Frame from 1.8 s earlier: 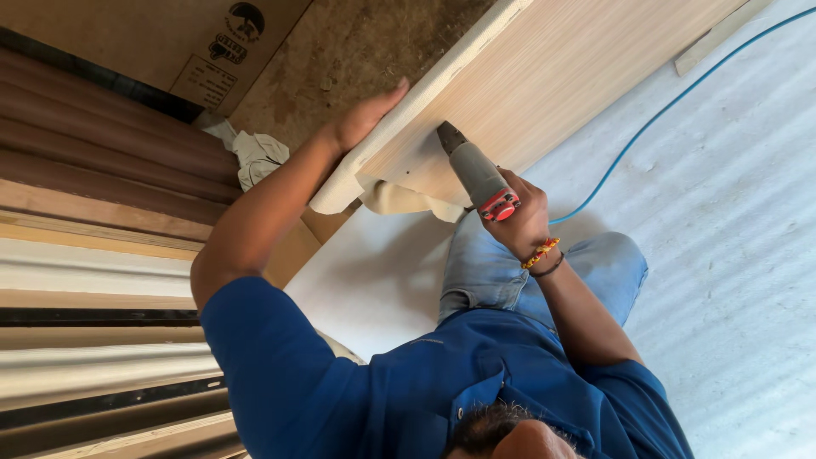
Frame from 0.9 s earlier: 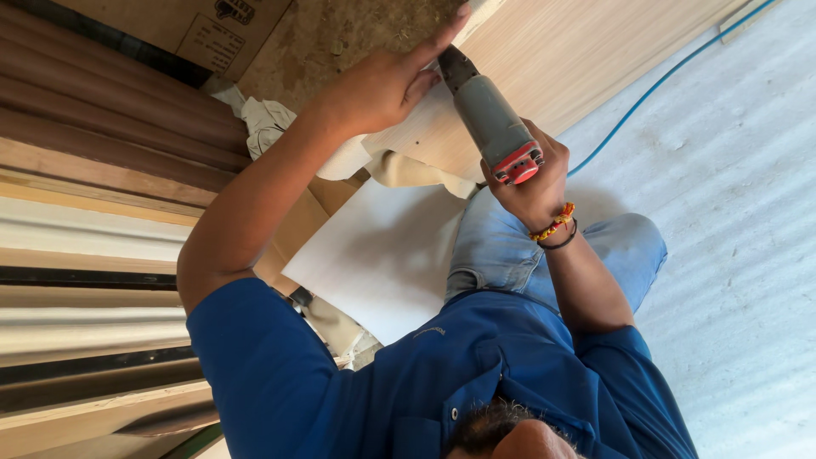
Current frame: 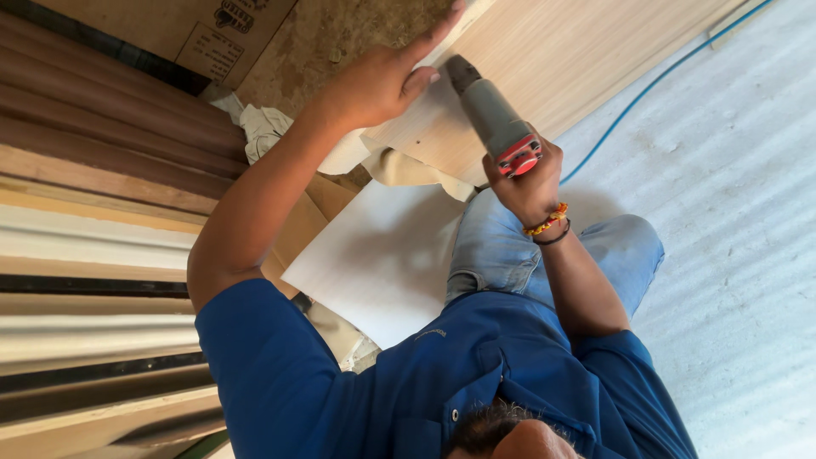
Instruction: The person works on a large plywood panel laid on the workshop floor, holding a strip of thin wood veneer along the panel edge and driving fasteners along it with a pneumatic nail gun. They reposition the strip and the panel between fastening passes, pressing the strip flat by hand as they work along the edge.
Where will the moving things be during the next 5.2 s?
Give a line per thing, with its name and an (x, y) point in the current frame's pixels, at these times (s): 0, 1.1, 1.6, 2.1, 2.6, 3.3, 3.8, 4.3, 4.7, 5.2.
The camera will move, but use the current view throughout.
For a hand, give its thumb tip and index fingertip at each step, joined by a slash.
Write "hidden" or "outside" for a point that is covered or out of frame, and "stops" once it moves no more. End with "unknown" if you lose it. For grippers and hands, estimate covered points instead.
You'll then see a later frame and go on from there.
grey and red pneumatic nail gun: (495, 120) (469, 115) (476, 110) (493, 117) (458, 125) (472, 132) (738, 217) (752, 275) (738, 280) (758, 278)
large plywood panel: (555, 57) (545, 55) (544, 48) (548, 56) (556, 52) (568, 46) (550, 64) (573, 12) outside outside
cream veneer covering sheet: (433, 54) (406, 76) (408, 59) (406, 62) (409, 72) (408, 66) (410, 75) outside outside outside
left hand: (436, 78)/(454, 2) (414, 78)/(438, 10) (413, 82)/(421, 18) (403, 77)/(412, 27) (406, 88)/(425, 21) (399, 111)/(358, 22) (496, 14)/outside unknown
right hand: (492, 153)/(502, 138) (466, 149)/(471, 140) (471, 146)/(474, 136) (484, 150)/(490, 150) (456, 164)/(457, 151) (473, 166)/(477, 155) (712, 234)/(740, 209) (725, 276)/(744, 264) (696, 284)/(706, 274) (715, 251)/(717, 254)

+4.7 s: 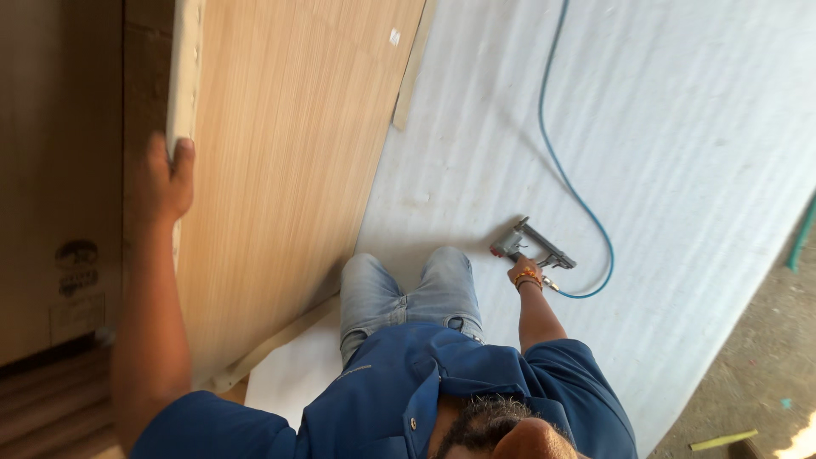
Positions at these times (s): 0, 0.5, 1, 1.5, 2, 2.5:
grey and red pneumatic nail gun: (530, 245) (533, 248) (542, 266) (604, 232) outside outside
large plywood panel: (287, 159) (279, 182) (251, 191) (344, 113) outside outside
cream veneer covering sheet: (182, 115) (194, 139) (155, 200) (350, 112) outside outside
left hand: (189, 142)/(177, 151) (202, 164)/(195, 168) (177, 259)/(160, 263) (307, 234)/(295, 220) (348, 25)/(318, 4) outside
right hand: (509, 265)/(515, 251) (498, 244)/(504, 240) (511, 256)/(525, 255) (591, 223)/(592, 218) outside outside

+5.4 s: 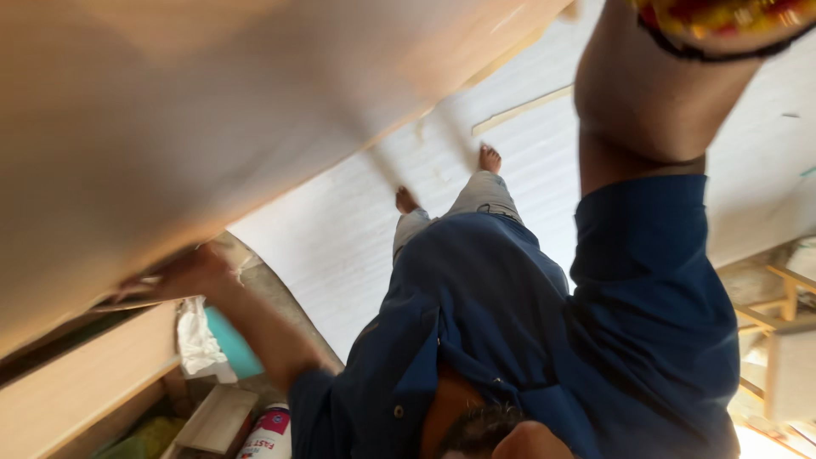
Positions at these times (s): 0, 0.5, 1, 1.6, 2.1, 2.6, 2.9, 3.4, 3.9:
large plywood panel: (217, 108) (222, 145) (217, 185) (373, 145) (360, 172) (351, 192) (375, 197) (386, 189) (449, 155)
cream veneer covering sheet: hidden hidden (162, 143) (389, 133) (372, 161) (360, 181) (376, 200) (395, 195) (453, 158)
left hand: (115, 295)/(110, 243) (243, 199)/(256, 151) (253, 224)/(276, 189) (377, 212)/(354, 205) (402, 279)/(396, 283) (344, 209)/(318, 235) (338, 243)/(316, 277) (311, 237)/(268, 249) (368, 167)/(360, 173)

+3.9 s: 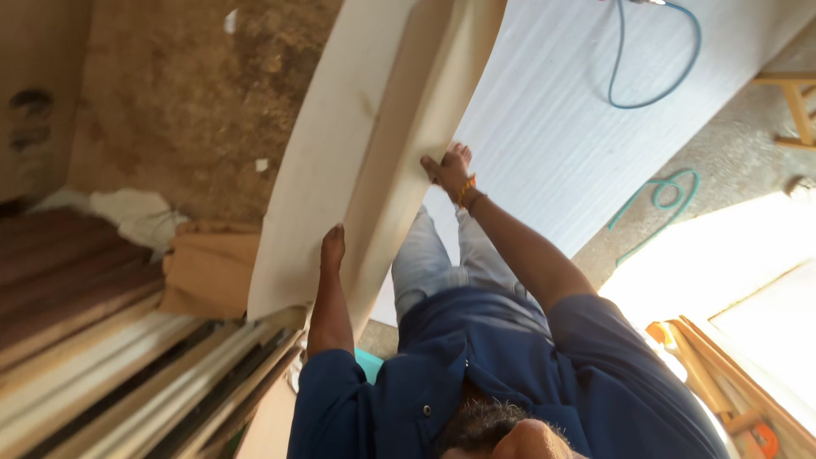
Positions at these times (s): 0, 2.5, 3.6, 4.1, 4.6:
large plywood panel: (414, 140) (431, 108) (458, 95) (439, 90) (422, 106)
cream veneer covering sheet: (421, 140) (441, 98) (477, 92) (447, 80) (428, 97)
left hand: (345, 204)/(342, 208) (436, 74)/(436, 30) (413, 19)/(411, 16) (457, 8)/outside unknown
right hand: (415, 150)/(417, 158) outside (532, 28)/(550, 8) (505, 36)/(483, 37) (484, 40)/(466, 54)

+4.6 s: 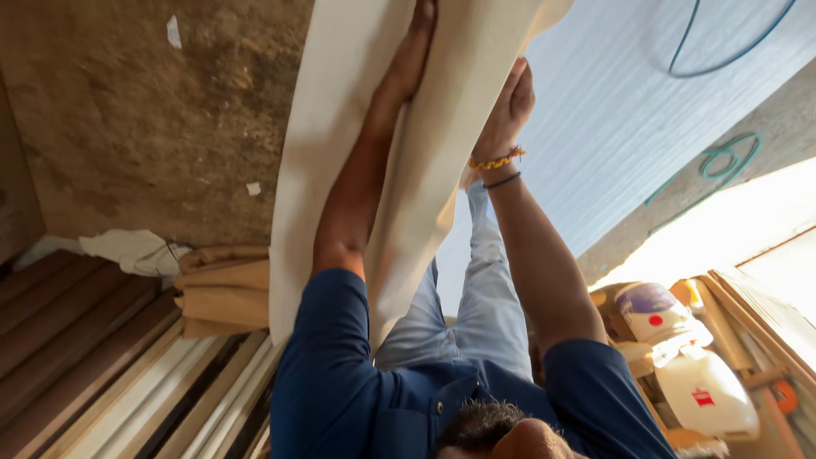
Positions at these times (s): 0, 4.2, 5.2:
large plywood panel: (440, 153) (398, 186) (396, 216)
cream veneer covering sheet: (446, 140) (403, 167) (396, 216)
right hand: (522, 64)/(495, 78) (476, 29)/(450, 42) (462, 28)/(443, 47)

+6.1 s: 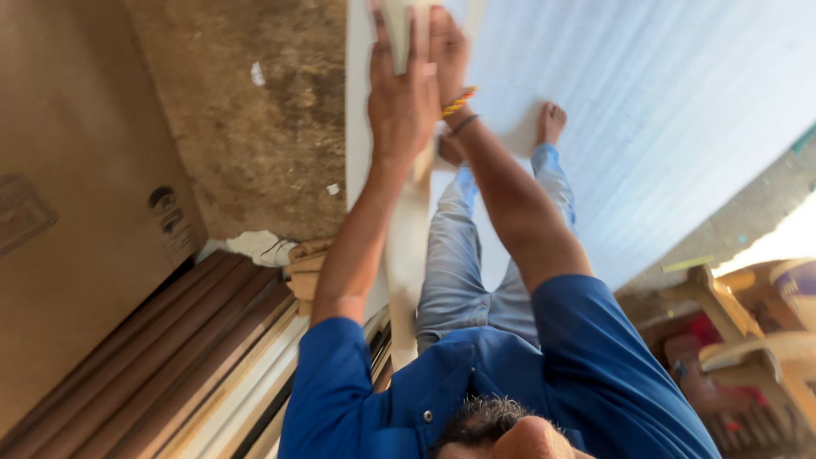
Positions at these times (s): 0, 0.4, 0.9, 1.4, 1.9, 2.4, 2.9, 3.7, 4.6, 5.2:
grey and red pneumatic nail gun: hidden hidden hidden hidden (538, 70) (477, 60) (474, 62) (474, 59) (486, 54) (467, 76)
large plywood panel: (411, 185) (407, 147) (388, 146) (415, 151) (441, 166) (441, 177) stops
cream veneer covering sheet: (408, 185) (333, 38) (290, 208) (334, 142) (393, 78) (381, 82) (382, 81) (374, 81) stops
left hand: (427, 62)/(414, 6) (357, 95)/(348, 41) (339, 251)/(325, 208) (378, 194)/(367, 163) (408, 90)/(414, 36) (402, 85)/(400, 57) (403, 84)/(402, 55) (397, 87)/(395, 52) (393, 83)/(393, 42) (393, 84)/(393, 44)
right hand: outside/(408, 3) (349, 44)/(337, 51) unknown

